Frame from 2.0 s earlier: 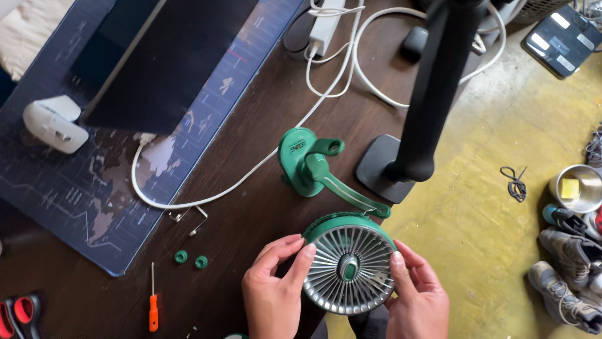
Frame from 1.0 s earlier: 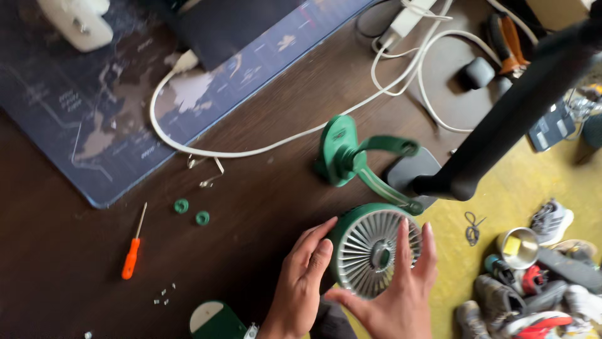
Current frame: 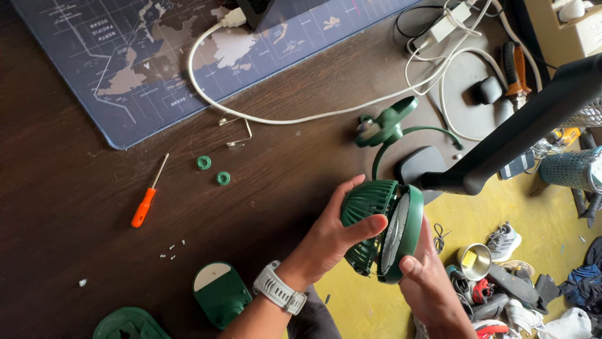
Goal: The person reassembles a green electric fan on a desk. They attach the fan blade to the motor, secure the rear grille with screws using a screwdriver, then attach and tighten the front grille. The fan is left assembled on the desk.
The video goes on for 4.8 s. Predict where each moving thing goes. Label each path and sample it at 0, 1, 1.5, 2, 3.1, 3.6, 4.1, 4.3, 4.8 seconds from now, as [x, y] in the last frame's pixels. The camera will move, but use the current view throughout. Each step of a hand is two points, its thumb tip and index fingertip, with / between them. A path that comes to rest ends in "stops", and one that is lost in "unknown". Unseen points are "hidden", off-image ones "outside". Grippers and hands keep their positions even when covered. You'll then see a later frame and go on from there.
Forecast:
green fan head with silver grille: [382, 231] [377, 223] [378, 218] [377, 219] [385, 243] [391, 241] [367, 247] [364, 240] [354, 231]
left hand: [379, 220]/[365, 180] [377, 203]/[368, 180] [379, 202]/[367, 175] [379, 215]/[362, 173] [395, 224]/[366, 193] [402, 226]/[371, 193] [351, 217]/[340, 203] [349, 209]/[336, 197] [354, 183]/[343, 185]
right hand: [406, 259]/[404, 204] [398, 231]/[406, 193] [401, 224]/[400, 188] [393, 244]/[403, 187] [421, 237]/[418, 217] [451, 253]/[420, 211] [403, 234]/[395, 217] [417, 236]/[393, 208] [399, 217]/[367, 204]

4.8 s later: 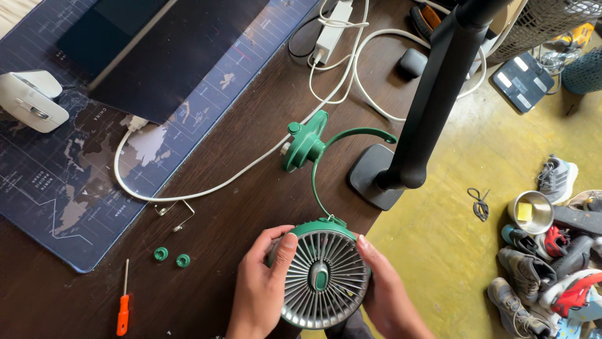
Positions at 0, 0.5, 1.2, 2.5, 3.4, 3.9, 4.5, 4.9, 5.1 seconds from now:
green fan head with silver grille: [320, 274] [317, 242] [314, 257] [327, 275] [334, 277] [332, 281] [331, 288] [330, 294] [328, 297]
green fan base with U-shaped bracket: [313, 148] [313, 148] [313, 148] [255, 242] [258, 266] [248, 275] [240, 276] [240, 282] [244, 278]
left hand: [292, 235]/[297, 232] [268, 232]/[284, 219] [309, 192]/[283, 150] [265, 274]/[248, 273] [282, 314]/[275, 306] [291, 327]/[282, 312] [275, 328]/[274, 311] [274, 337]/[274, 320] outside/[273, 319]
right hand: [363, 241]/[335, 235] [355, 249]/[335, 230] [350, 266]/[342, 235] [358, 304]/[364, 247] [362, 310]/[371, 246] [362, 318]/[375, 247] [364, 313]/[371, 250] [369, 313]/[368, 249] [369, 320]/[357, 243]

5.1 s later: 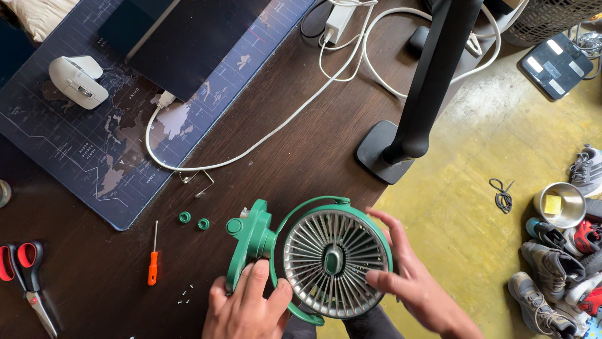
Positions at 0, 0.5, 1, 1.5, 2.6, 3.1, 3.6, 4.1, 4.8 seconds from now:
green fan head with silver grille: [336, 260] [324, 265] [321, 264] [321, 239] [309, 237] [310, 235] stops
green fan base with U-shaped bracket: [262, 243] [247, 238] [248, 234] [246, 214] [242, 197] [244, 191] [245, 189] [243, 184] [246, 191]
small metal pivot screw: hidden hidden hidden [325, 274] hidden hidden hidden hidden [296, 229]
left hand: [278, 304]/[285, 279] [269, 285]/[270, 255] [265, 286]/[263, 265] [271, 273]/[272, 250] [278, 243]/[285, 222] [290, 241]/[291, 214] [292, 235]/[294, 212] [294, 222]/[295, 200] [287, 223]/[284, 218]
right hand: [372, 280]/[369, 215] [355, 282]/[339, 213] [343, 247]/[333, 195] [342, 214]/[313, 224] [328, 223]/[299, 228] [334, 219]/[306, 234] [292, 257]/[303, 201] [297, 250]/[306, 201] [295, 261]/[300, 204]

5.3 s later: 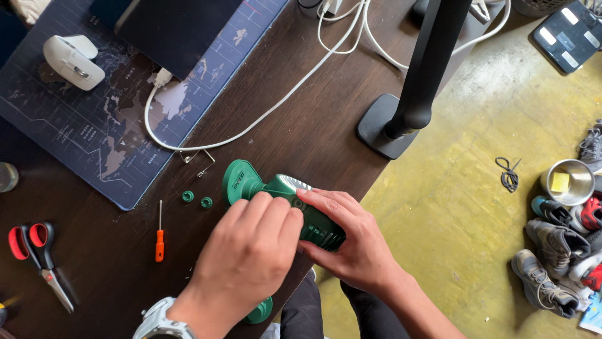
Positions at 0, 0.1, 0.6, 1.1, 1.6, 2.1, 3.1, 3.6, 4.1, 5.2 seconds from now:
green fan base with U-shaped bracket: [249, 186] [251, 188] [252, 195] [252, 199] [253, 195] [250, 192] stops
left hand: [290, 234]/[289, 223] [294, 233]/[291, 224] [305, 233]/[295, 231] [301, 236]/[297, 221] [304, 235]/[298, 225] [307, 222]/[290, 227] [293, 232]/[293, 222] [304, 221]/[293, 223] [293, 232]/[294, 212] [305, 219]/[293, 219]

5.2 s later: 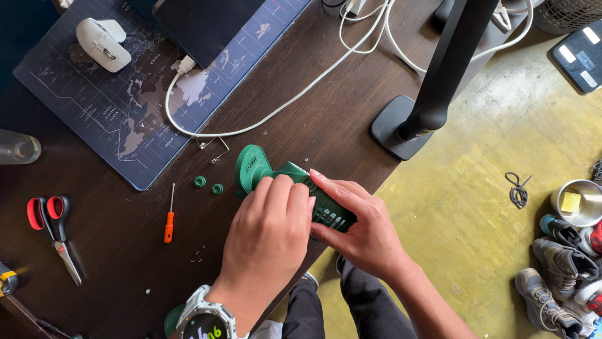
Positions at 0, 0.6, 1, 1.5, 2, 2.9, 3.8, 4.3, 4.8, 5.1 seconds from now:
green fan head with silver grille: [323, 202] [318, 203] [311, 205] [313, 203] [322, 208] [332, 208] [337, 205] [326, 206] stops
green fan base with U-shaped bracket: [259, 172] [261, 172] [260, 178] [262, 177] [252, 163] [254, 168] [262, 174] [270, 195] [267, 194] [266, 191]
left hand: [313, 203]/[301, 203] [292, 201]/[282, 196] [234, 210]/[231, 212] [225, 202]/[224, 203] [291, 190]/[310, 168] [306, 208]/[312, 189] [325, 214]/[329, 194] [305, 145]/[305, 140] [306, 150]/[305, 155] [264, 106]/[263, 108]
right hand: [311, 228]/[314, 171] [307, 231]/[315, 167] [305, 235]/[313, 169] [306, 230]/[317, 168] [315, 231]/[323, 172] [323, 233]/[320, 179] [332, 221]/[327, 185] [326, 227]/[321, 191] [326, 226]/[321, 191] [329, 226]/[327, 191]

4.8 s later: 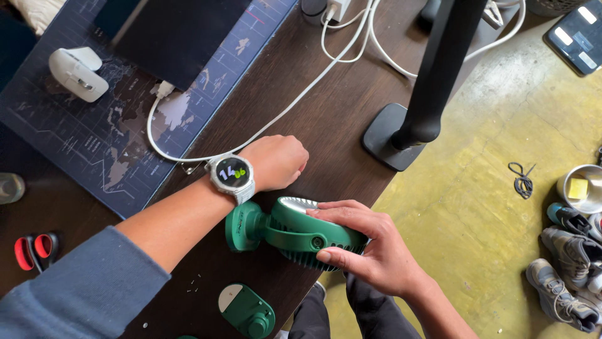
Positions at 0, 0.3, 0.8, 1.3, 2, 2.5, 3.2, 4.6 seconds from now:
green fan head with silver grille: [315, 234] [317, 235] [321, 224] [318, 226] [306, 228] [311, 228] [303, 242] [310, 243]
green fan base with U-shaped bracket: [255, 227] [254, 222] [266, 197] [263, 197] [252, 199] [249, 193] [299, 319] [310, 318]
left hand: [295, 167]/[294, 172] [244, 133]/[244, 135] [199, 273]/[198, 273] [219, 254]/[216, 250] [226, 267]/[202, 248] [305, 264]/[288, 205] [250, 236]/[317, 231] [259, 242]/[310, 240]
right hand: [319, 257]/[311, 217] [322, 255]/[318, 216] [337, 233]/[341, 202] [329, 234]/[335, 203] [311, 241]/[326, 199] [326, 279]/[337, 198] [332, 260]/[332, 185] [323, 274]/[318, 210]

